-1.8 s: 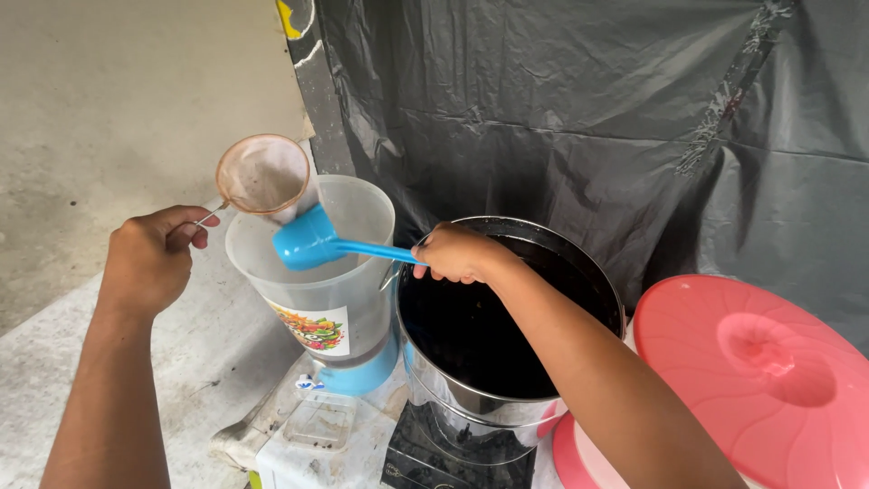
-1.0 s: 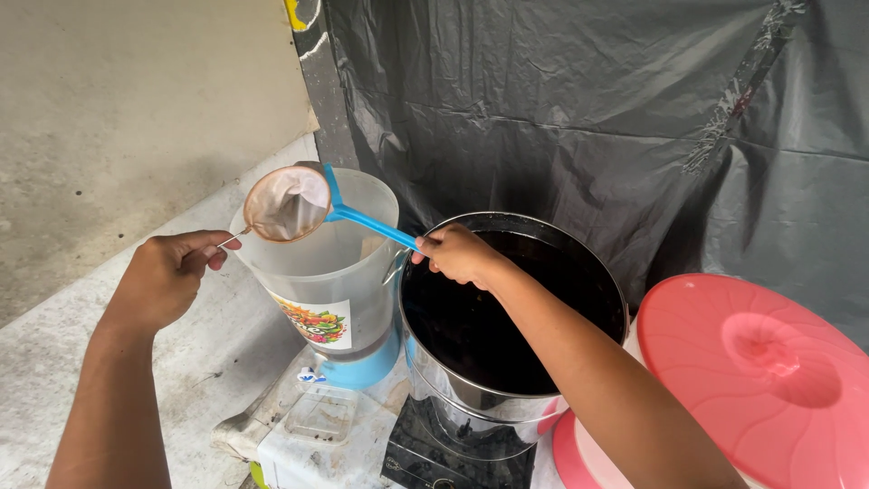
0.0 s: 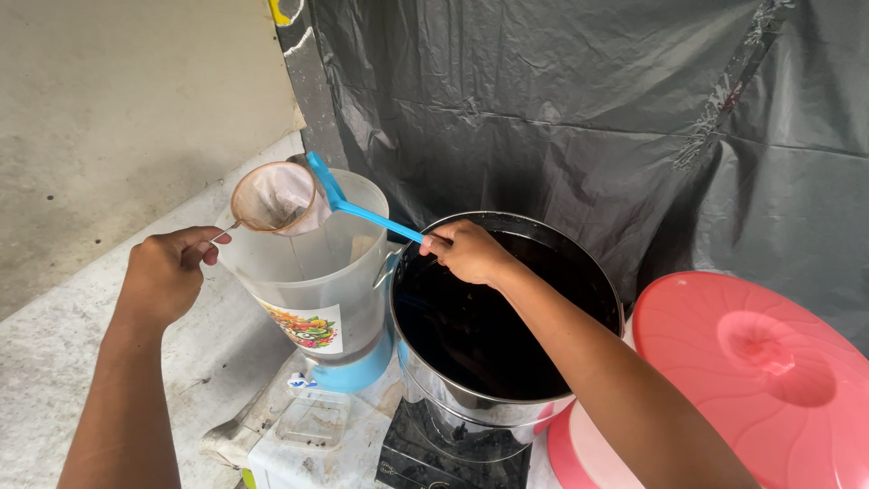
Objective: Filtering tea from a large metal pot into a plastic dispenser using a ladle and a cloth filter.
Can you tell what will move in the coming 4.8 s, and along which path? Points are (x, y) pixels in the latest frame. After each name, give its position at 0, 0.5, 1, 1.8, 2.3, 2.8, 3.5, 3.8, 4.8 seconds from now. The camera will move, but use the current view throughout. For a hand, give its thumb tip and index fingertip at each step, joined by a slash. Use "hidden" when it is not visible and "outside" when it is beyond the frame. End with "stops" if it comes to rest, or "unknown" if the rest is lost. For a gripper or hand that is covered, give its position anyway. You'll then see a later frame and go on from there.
cloth filter with wire handle: (274, 197) (277, 192) (273, 187) (269, 186) (274, 193) (271, 194) (267, 191) (270, 192) (285, 220)
blue plastic ladle: (341, 204) (343, 193) (344, 189) (344, 188) (350, 189) (348, 186) (348, 176) (349, 177) (358, 205)
left hand: (182, 259)/(225, 246) (185, 252)/(228, 237) (175, 243)/(218, 225) (153, 266)/(204, 220) (173, 274)/(214, 228) (174, 276)/(213, 230) (166, 278)/(210, 231) (171, 282)/(212, 233) (200, 308)/(235, 260)
right hand: (426, 240)/(420, 255) (428, 231)/(427, 241) (434, 230)/(435, 227) (435, 232)/(435, 226) (440, 233)/(442, 240) (438, 230)/(442, 234) (442, 230)/(442, 220) (443, 233)/(444, 219) (445, 247)/(446, 235)

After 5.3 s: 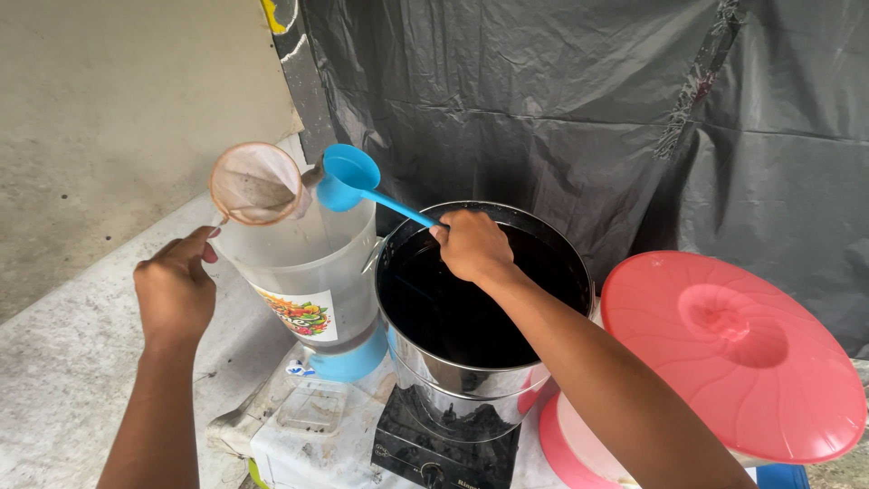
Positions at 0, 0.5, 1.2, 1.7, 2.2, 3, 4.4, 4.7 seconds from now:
cloth filter with wire handle: (257, 183) (232, 177) (243, 189) (231, 194) (243, 203) (226, 189) (196, 167) (167, 138)
blue plastic ladle: (363, 190) (363, 177) (364, 179) (356, 154) (371, 171) (366, 176) (325, 219) (315, 209)
left hand: (183, 266)/(216, 230) (161, 264)/(194, 226) (173, 270)/(205, 234) (174, 284)/(201, 246) (187, 296)/(213, 252) (179, 289)/(203, 248) (166, 264)/(189, 238) (137, 251)/(166, 218)
right hand: (434, 228)/(441, 222) (438, 221)/(441, 221) (441, 225)/(445, 219) (440, 215)/(443, 207) (456, 219)/(453, 224) (456, 221)/(456, 215) (414, 269)/(404, 277) (408, 260)/(396, 257)

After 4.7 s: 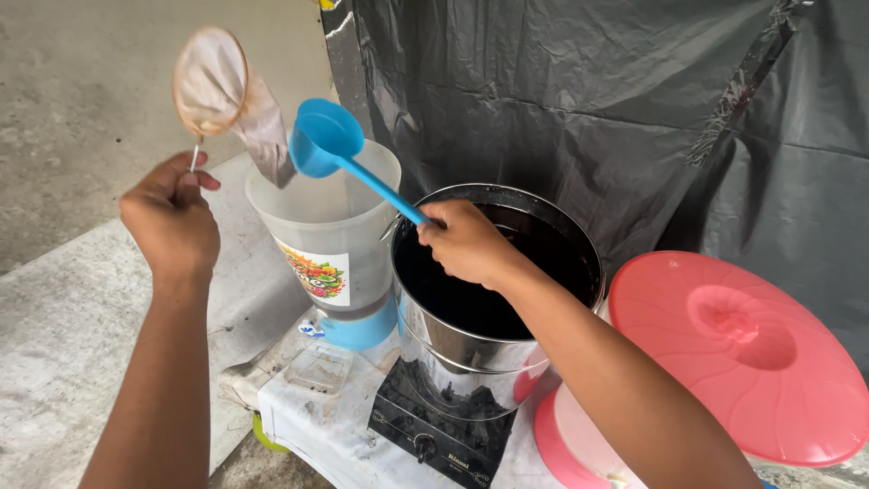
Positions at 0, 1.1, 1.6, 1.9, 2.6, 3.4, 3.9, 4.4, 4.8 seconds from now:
cloth filter with wire handle: (215, 86) (245, 280) (273, 300) (275, 332) (278, 369) (283, 365) (287, 369) (295, 370) (299, 365)
blue plastic ladle: (341, 159) hidden (313, 218) stops
left hand: (178, 186)/(206, 159) (217, 355)/(229, 332) (238, 379)/(256, 347) (241, 407)/(257, 379) (259, 434)/(272, 417) (274, 416)/(278, 410) (271, 421)/(278, 413) (279, 420)/(285, 414) (277, 418)/(286, 407)
right hand: (423, 226)/(412, 224) (364, 214)/(364, 217) (275, 276)/(281, 263) (283, 347)/(286, 342) (310, 422)/(313, 419) (323, 440)/(334, 406) (328, 418)/(328, 398) (332, 417)/(332, 404) (329, 412)/(326, 408)

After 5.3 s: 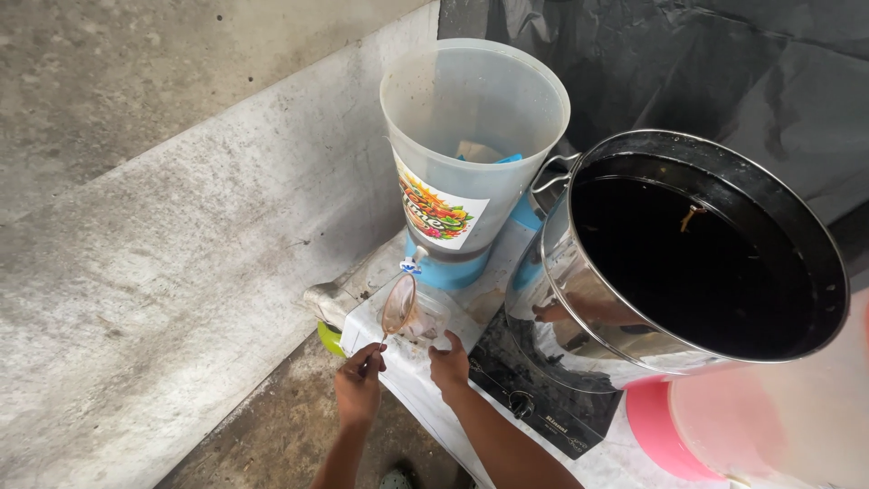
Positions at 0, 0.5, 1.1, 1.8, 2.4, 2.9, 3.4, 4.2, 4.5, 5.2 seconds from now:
cloth filter with wire handle: (401, 304) (394, 310) (417, 313) (420, 312) (432, 298) (420, 309) (422, 310) (420, 304) stops
left hand: (374, 355)/(382, 345) (367, 356)/(374, 348) (410, 362)/(420, 358) (414, 355)/(419, 361) (393, 377)/(408, 382) (389, 380)/(396, 378) (398, 371)/(404, 368) (409, 362)/(415, 360) (406, 369)/(411, 365) (406, 372)/(416, 366)
right hand: (432, 347)/(446, 329) (432, 343)/(430, 343) (421, 323)/(416, 320) (419, 350)/(405, 354) (444, 337)/(438, 349) (432, 339)/(432, 359) (439, 344)/(432, 356) (433, 340)/(426, 353) stops

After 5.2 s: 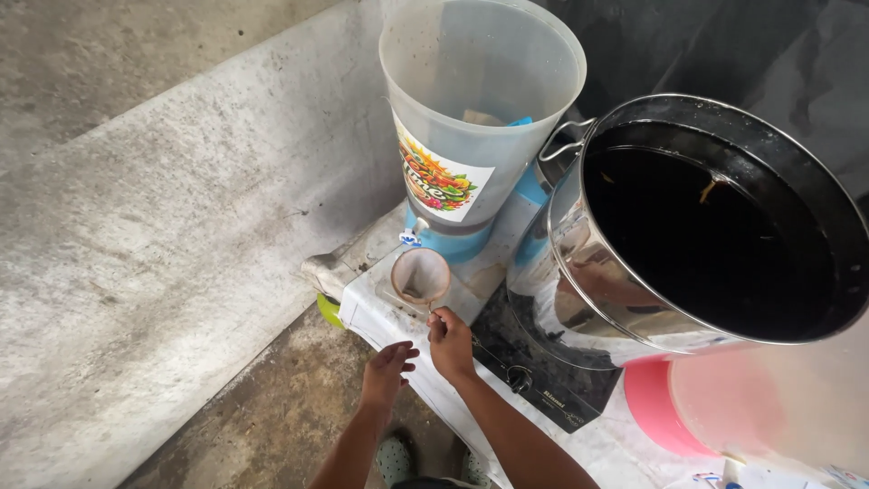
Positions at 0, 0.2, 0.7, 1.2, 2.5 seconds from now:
cloth filter with wire handle: (420, 276) (419, 278) (411, 284) (414, 286) (390, 285)
left hand: (403, 349)/(414, 343) (406, 330)/(416, 323) (408, 323)/(420, 332) (399, 321)/(408, 338) (371, 319)/(380, 334)
right hand: (433, 315)/(428, 327) (429, 318)/(421, 331) (428, 334)/(413, 337) (427, 313)/(427, 303) (430, 284)/(433, 289)

